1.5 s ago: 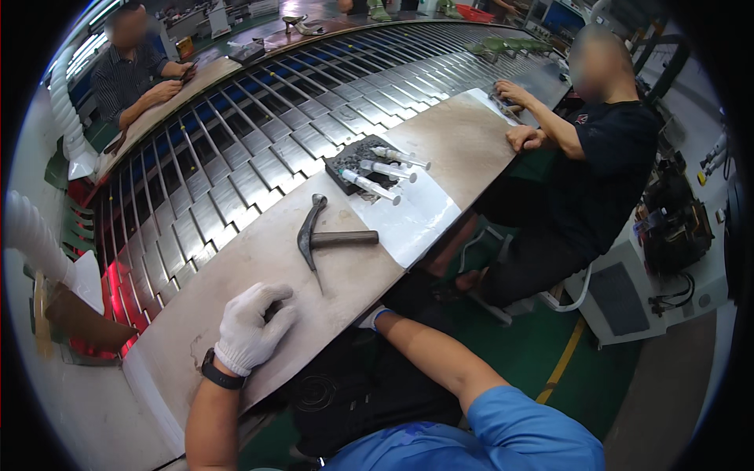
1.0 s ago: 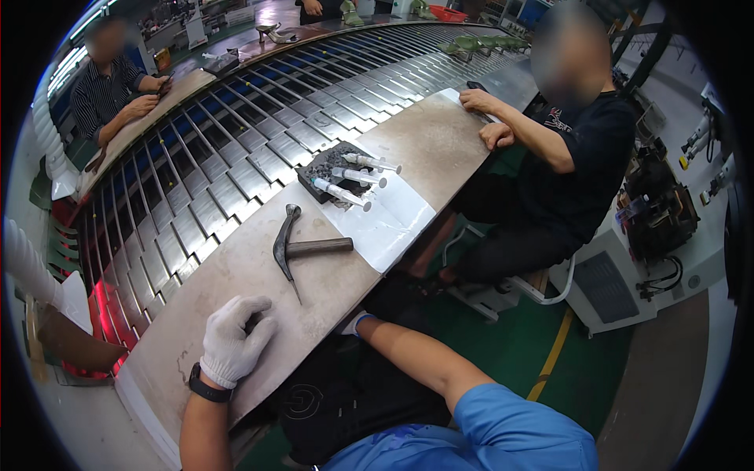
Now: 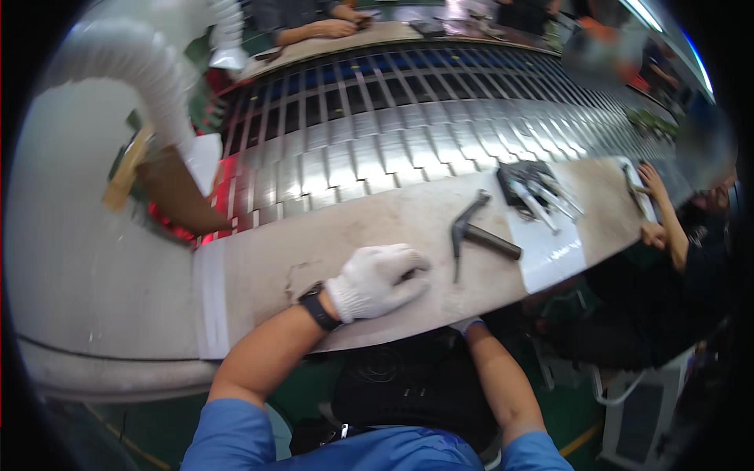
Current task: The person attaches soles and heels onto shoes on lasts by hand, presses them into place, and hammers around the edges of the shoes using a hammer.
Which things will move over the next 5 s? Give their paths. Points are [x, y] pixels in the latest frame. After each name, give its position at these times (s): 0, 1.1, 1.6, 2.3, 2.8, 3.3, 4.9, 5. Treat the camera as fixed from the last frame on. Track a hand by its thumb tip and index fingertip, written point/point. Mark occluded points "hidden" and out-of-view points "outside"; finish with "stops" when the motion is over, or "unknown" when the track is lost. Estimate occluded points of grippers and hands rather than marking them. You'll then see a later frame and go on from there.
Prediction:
left hand: [420, 281]/[421, 268] [410, 284]/[412, 269] [404, 285]/[407, 269] [411, 284]/[410, 269] [409, 290]/[410, 273] [398, 289]/[399, 274] [386, 286]/[388, 272] [387, 287]/[390, 274]

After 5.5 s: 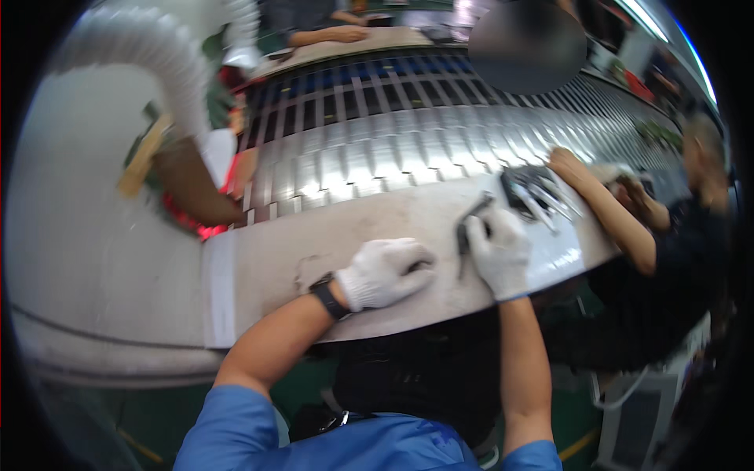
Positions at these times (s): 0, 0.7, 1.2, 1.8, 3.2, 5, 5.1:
tan sole with metallic high heel: [244, 172] [244, 172] [244, 172] [233, 171] [410, 146] [364, 218] [370, 219]
rhinestone-strap shoe upper on green last: hidden [223, 122] [223, 122] [223, 122] [216, 122] [226, 296] [233, 282]
left hand: [425, 273]/[425, 261] [419, 274]/[417, 264] [357, 206]/[344, 180] [243, 197]/[233, 190] [226, 127]/[195, 137] [190, 281]/[174, 245] [190, 264]/[180, 229]
right hand: [472, 218]/[481, 226] [466, 217]/[475, 221] [461, 217]/[471, 223] [452, 218]/[463, 225] [393, 183]/[386, 178] [347, 242]/[345, 258] [354, 242]/[349, 256]

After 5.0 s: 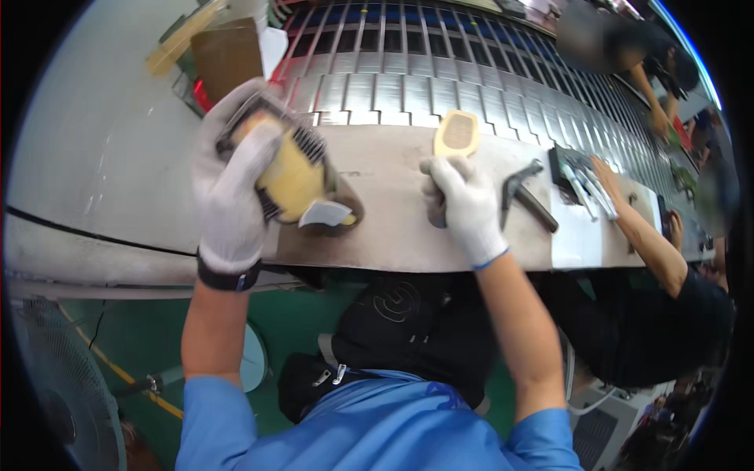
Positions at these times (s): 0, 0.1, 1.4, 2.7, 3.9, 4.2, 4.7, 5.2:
tan sole with metallic high heel: [454, 147] [456, 148] [483, 302] [378, 270] [421, 311] [438, 301] [424, 310] [458, 287]
rhinestone-strap shoe upper on green last: [292, 171] [306, 157] [407, 212] [422, 213] [409, 253] [435, 254] [395, 242] [415, 244]
left hand: [267, 130]/[258, 88] [278, 110]/[275, 72] [408, 165]/[414, 107] [449, 295]/[474, 180] [428, 271]/[462, 228] [434, 273]/[455, 224] [437, 241]/[433, 243] [455, 114]/[509, 154]
right hand: [436, 162]/[424, 179] [442, 164]/[429, 177] [471, 301]/[453, 289] [429, 297]/[419, 288] [398, 331]/[398, 321] [394, 324]/[395, 310] [380, 323]/[389, 321] [455, 279]/[439, 264]

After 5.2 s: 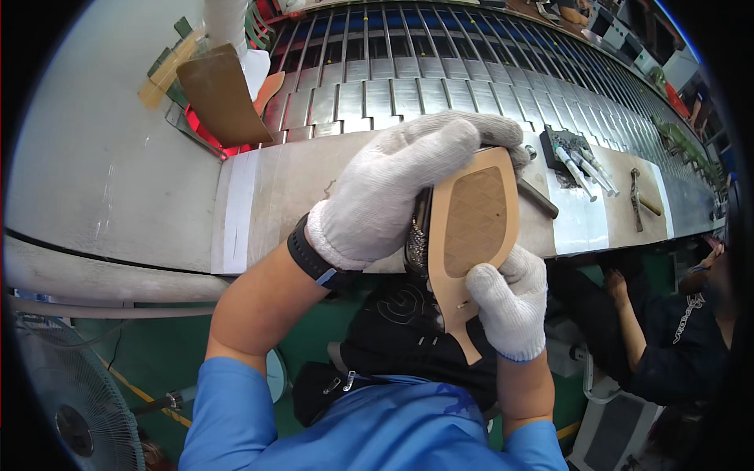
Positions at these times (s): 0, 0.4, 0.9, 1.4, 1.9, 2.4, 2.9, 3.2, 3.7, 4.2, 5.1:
tan sole with metallic high heel: [465, 253] [488, 233] [487, 238] [372, 285] [372, 299] [428, 196] [421, 196] [392, 200] [450, 205] [442, 252] [421, 241]
rhinestone-strap shoe upper on green last: [419, 235] [444, 218] [441, 233] [403, 245] [414, 239] [398, 220] [392, 214] [428, 186] [444, 235] [407, 277] [396, 270]
left hand: [446, 96]/[506, 135] [493, 109]/[523, 121] [498, 193]/[514, 134] [350, 212]/[382, 197] [388, 231]/[366, 221] [415, 85]/[435, 63] [410, 84]/[432, 64] [374, 89]/[411, 65] [349, 172]/[392, 175] [438, 178]/[447, 193] [380, 177]/[443, 195]
right hand: [464, 269]/[446, 256] [494, 243]/[472, 225] [493, 252]/[470, 238] [393, 311]/[402, 302] [385, 314]/[398, 309] [444, 195]/[427, 204] [433, 208]/[418, 216] [415, 214]/[414, 218] [538, 219]/[511, 201] [467, 297]/[458, 245] [437, 251]/[411, 258]

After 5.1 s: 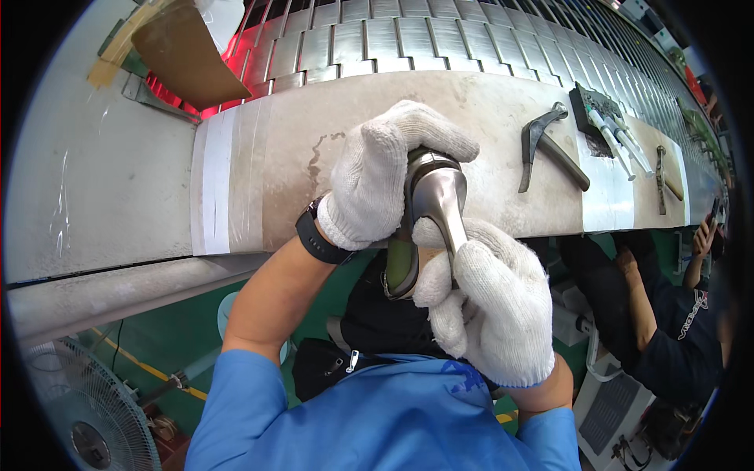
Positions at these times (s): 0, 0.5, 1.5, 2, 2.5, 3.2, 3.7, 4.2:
tan sole with metallic high heel: [436, 218] [432, 213] [479, 198] [483, 197] [482, 206] [483, 190] [411, 180] [400, 243]
rhinestone-strap shoe upper on green last: [402, 257] [399, 257] [434, 220] [438, 218] [438, 220] [437, 221] [403, 215] [407, 197]
left hand: [379, 131]/[463, 154] [393, 138]/[462, 157] [508, 110]/[503, 118] [506, 121]/[491, 90] [500, 99]/[501, 106] [502, 100]/[492, 104] [357, 185]/[315, 130] [403, 271]/[384, 206]
right hand: [460, 236]/[420, 236] [452, 234]/[417, 231] [473, 135]/[492, 153] [475, 173]/[483, 146] [459, 174]/[470, 141] [459, 201]/[480, 151] [443, 190]/[459, 142] [426, 243]/[434, 165]

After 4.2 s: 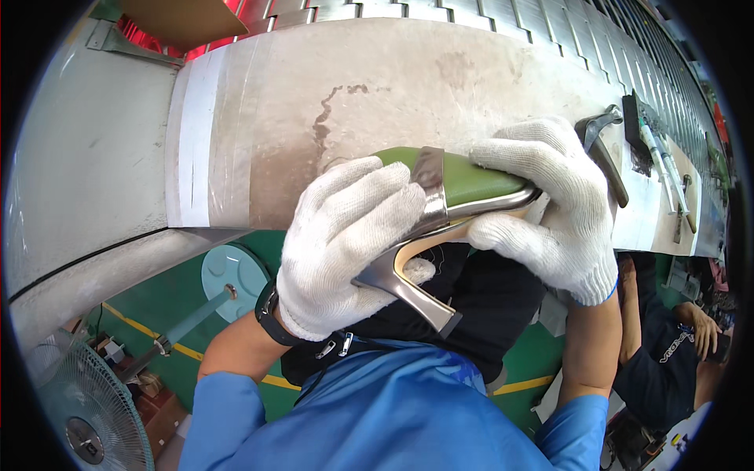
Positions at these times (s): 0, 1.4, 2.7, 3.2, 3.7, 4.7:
curved-head cobbler's hammer with dark handle: [596, 144] [596, 144] [631, 195] [624, 123] [600, 237] [475, 292]
tan sole with metallic high heel: [430, 241] [453, 260] [506, 201] [521, 199] [510, 205] [437, 232]
rhinestone-strap shoe upper on green last: [448, 185] [442, 167] [498, 179] [507, 178] [506, 181] [489, 167]
left hand: [424, 270]/[420, 195] [457, 267]/[446, 172] [484, 216]/[536, 119] [485, 220]/[534, 116] [489, 214]/[540, 112] [459, 174]/[473, 130]
right hand: [463, 248]/[485, 150] [450, 240]/[471, 117] [595, 201]/[569, 165] [589, 133]/[572, 117] [540, 262]/[561, 209] [443, 290]/[469, 251]

